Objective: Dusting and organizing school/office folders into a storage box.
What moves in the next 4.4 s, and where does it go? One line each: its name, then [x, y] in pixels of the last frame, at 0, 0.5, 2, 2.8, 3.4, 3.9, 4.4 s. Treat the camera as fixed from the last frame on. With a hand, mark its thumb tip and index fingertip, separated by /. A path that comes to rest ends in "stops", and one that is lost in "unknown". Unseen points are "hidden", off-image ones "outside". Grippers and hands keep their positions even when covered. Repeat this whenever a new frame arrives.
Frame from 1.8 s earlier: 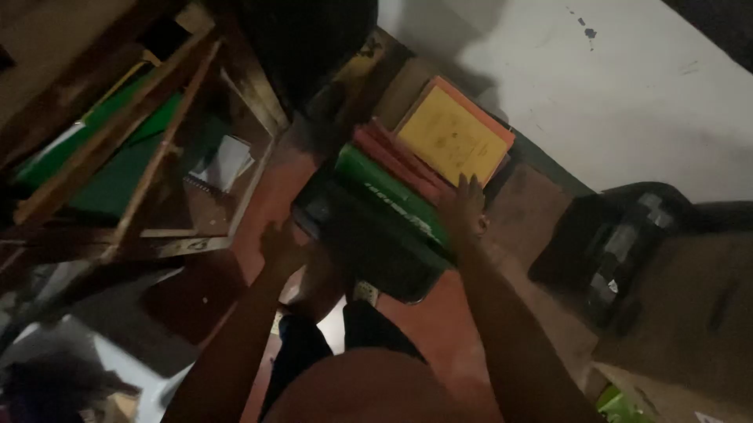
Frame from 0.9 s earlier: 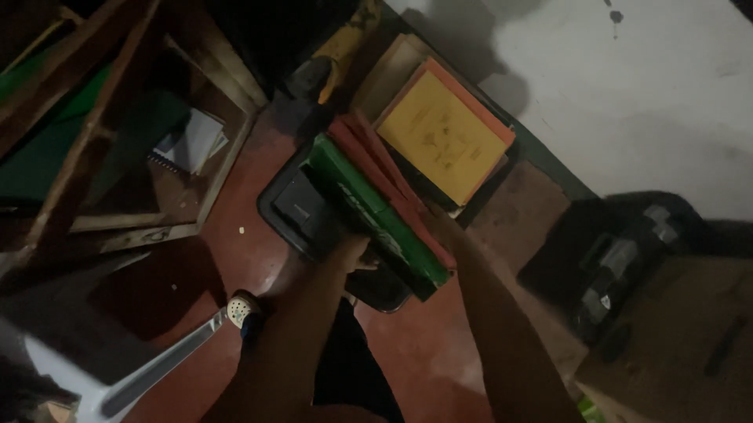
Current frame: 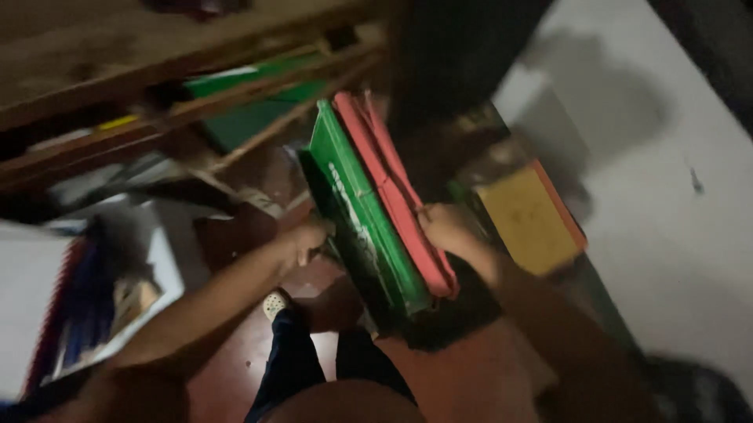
green file storage box: [365, 247] [232, 183] [56, 234] [61, 238] [102, 243] [114, 238] [113, 241]
green folder with torn label: [367, 206] [201, 131] [24, 159] [30, 205] [82, 200] [109, 196] [151, 203]
red folder with white label: [388, 194] [245, 90] [81, 178] [80, 182] [120, 191] stops
red folder with yellow-edged white label: [407, 188] [265, 71] [100, 170] [101, 173] [138, 180] stops
left hand: [335, 232]/[330, 228] [146, 143]/[161, 170] [68, 193]/[47, 156] [117, 183]/[57, 156] [40, 232]/[54, 216] [72, 229]/[79, 209] [35, 224]/[47, 214]
right hand: [417, 213]/[423, 227] [256, 83]/[283, 106] [152, 172]/[183, 183] [204, 143]/[206, 145] [39, 150]/[88, 137] [87, 188]/[127, 166] [119, 191]/[131, 175]

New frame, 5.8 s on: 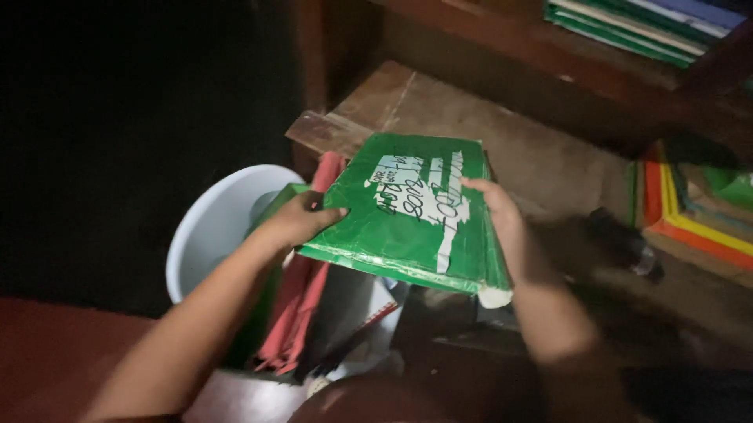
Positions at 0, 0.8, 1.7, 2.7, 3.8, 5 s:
green file storage box: [265, 282] [265, 282] [257, 280] [291, 285] [282, 291] [289, 253]
green folder with torn label: [412, 211] [471, 163] [492, 153] [448, 172] stops
red folder with white label: [300, 264] [300, 264] [310, 223] [307, 235] [311, 247] [467, 144]
red folder with yellow-edged white label: [318, 276] [318, 276] [351, 198] [339, 245] [339, 245] hidden
left hand: [340, 213]/[320, 199] [415, 177]/[404, 156] [381, 215]/[367, 163] [266, 271]/[269, 234] [262, 276]/[256, 236] [419, 152]/[393, 152]
right hand: [461, 180]/[459, 182] [512, 156]/[516, 160] [449, 208]/[447, 191] [279, 250]/[300, 206] [285, 253]/[304, 240] [526, 128]/[515, 122]

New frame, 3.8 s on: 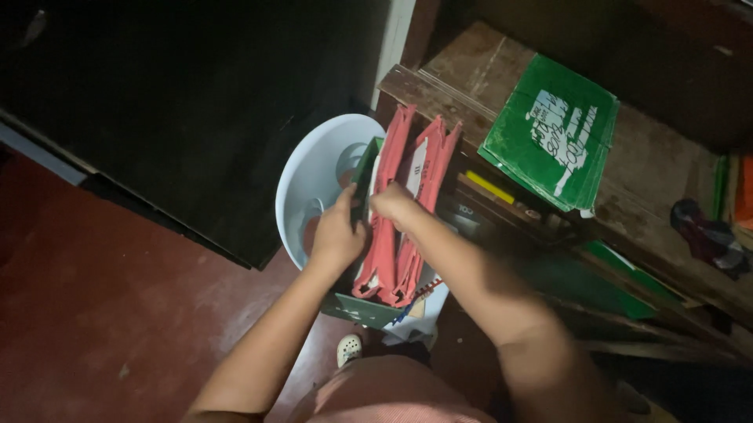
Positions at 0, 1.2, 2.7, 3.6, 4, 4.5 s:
green file storage box: [371, 241] [383, 205] [411, 197] [399, 209] [393, 210] [402, 212]
red folder with white label: [385, 206] [560, 113] [598, 117] stops
red folder with yellow-edged white label: [424, 206] hidden [453, 187] [431, 188] [421, 174] [419, 181]
left hand: [359, 224]/[354, 185] [518, 116]/[483, 116] [455, 209]/[417, 169] [395, 249]/[367, 222] [385, 248]/[364, 222] [390, 249]/[360, 213]
right hand: [365, 208]/[379, 198] [628, 100]/[614, 93] [494, 173]/[484, 130] [420, 178]/[431, 168] [397, 177]/[407, 165] [402, 166]/[405, 151]

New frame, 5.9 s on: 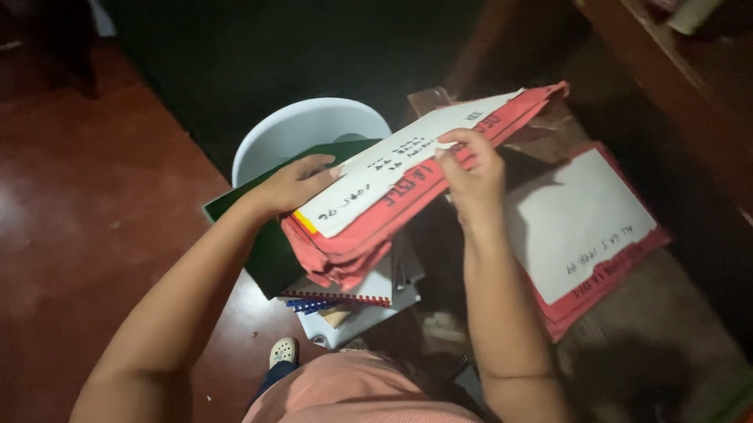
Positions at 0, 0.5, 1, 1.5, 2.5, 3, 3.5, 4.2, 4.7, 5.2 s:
green file storage box: [282, 223] [282, 223] [282, 223] [282, 223] [282, 223] [315, 219] [326, 241] [310, 266] [331, 260] [349, 257]
red folder with yellow-edged white label: [412, 176] [531, 222] [616, 252] [601, 256] [576, 246] stops
dark red patterned dust cloth: [615, 394] [615, 394] [615, 394] [615, 394] [546, 347] [346, 216] [296, 275] [371, 306] [354, 314] [367, 290]
left hand: [334, 177]/[331, 161] [454, 174]/[429, 172] [556, 213]/[546, 192] [526, 220]/[523, 197] [457, 299]/[486, 274] [306, 205]/[302, 165] [293, 210]/[314, 199] [279, 213]/[287, 201] [282, 194]/[283, 179] [272, 251]/[287, 220]
right hand: [434, 159]/[436, 146] [623, 226]/[622, 209] [673, 286]/[679, 270] [621, 282]/[648, 307] [552, 338]/[583, 340] [367, 225]/[387, 214] [279, 281]/[283, 267] [371, 319]/[369, 311] [368, 329]/[360, 306] [374, 301]/[385, 304]

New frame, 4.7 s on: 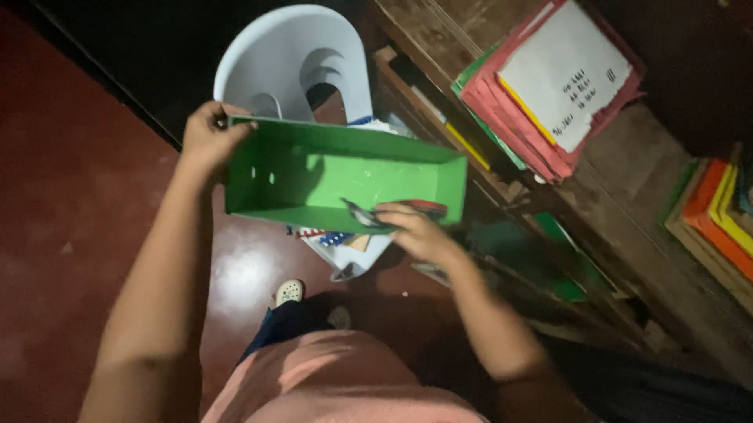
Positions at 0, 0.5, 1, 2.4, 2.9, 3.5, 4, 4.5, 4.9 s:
green file storage box: [344, 176] [357, 170] [361, 184] [372, 200] [367, 191] [363, 188] [367, 183] [373, 184] [379, 183]
dark red patterned dust cloth: [394, 213] [383, 203] [317, 182] [349, 196] [328, 190] [400, 213] [434, 198] [422, 222] [312, 190]
left hand: [253, 132]/[245, 115] [265, 200]/[266, 165] [261, 219]/[266, 178] [268, 213]/[278, 177] [266, 212]/[276, 177] [253, 202]/[260, 167] [258, 203]/[271, 174] [274, 204]/[284, 164] [280, 206]/[283, 165]
right hand: [395, 237]/[378, 220] [383, 217]/[390, 219] [309, 222]/[315, 207] [356, 219]/[350, 209] [323, 210]/[320, 205] [410, 233]/[401, 228] [439, 206]/[449, 187] [422, 227]/[428, 224] [328, 209]/[333, 204]

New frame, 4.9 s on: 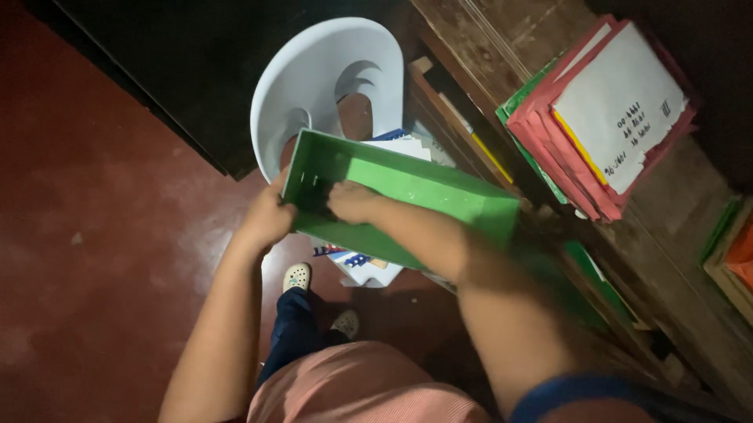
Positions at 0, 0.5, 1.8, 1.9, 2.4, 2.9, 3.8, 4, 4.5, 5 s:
green file storage box: [398, 202] [396, 203] [388, 214] [383, 220] [368, 221] [368, 218] [373, 206] [374, 204] [359, 199] [366, 191]
dark red patterned dust cloth: [324, 196] [335, 191] [343, 233] [292, 233] [418, 236] [301, 214] [301, 175] [319, 163] [464, 160] [370, 151]
left hand: [290, 214]/[296, 169] [283, 212]/[291, 176] [300, 183]/[285, 168] [291, 188]/[280, 175] [272, 198]/[254, 173] [269, 198]/[259, 172] [283, 161]/[287, 144] [294, 178]/[288, 147] [272, 194]/[282, 149] [271, 185]/[278, 138]
right hand: [336, 214]/[341, 209] [346, 174]/[352, 177] [350, 249]/[334, 245] [286, 238]/[285, 239] [413, 257]/[410, 248] [292, 220]/[292, 229] [307, 178]/[301, 169] [320, 162]/[315, 151] [472, 151]/[468, 148] [464, 152]/[443, 140]

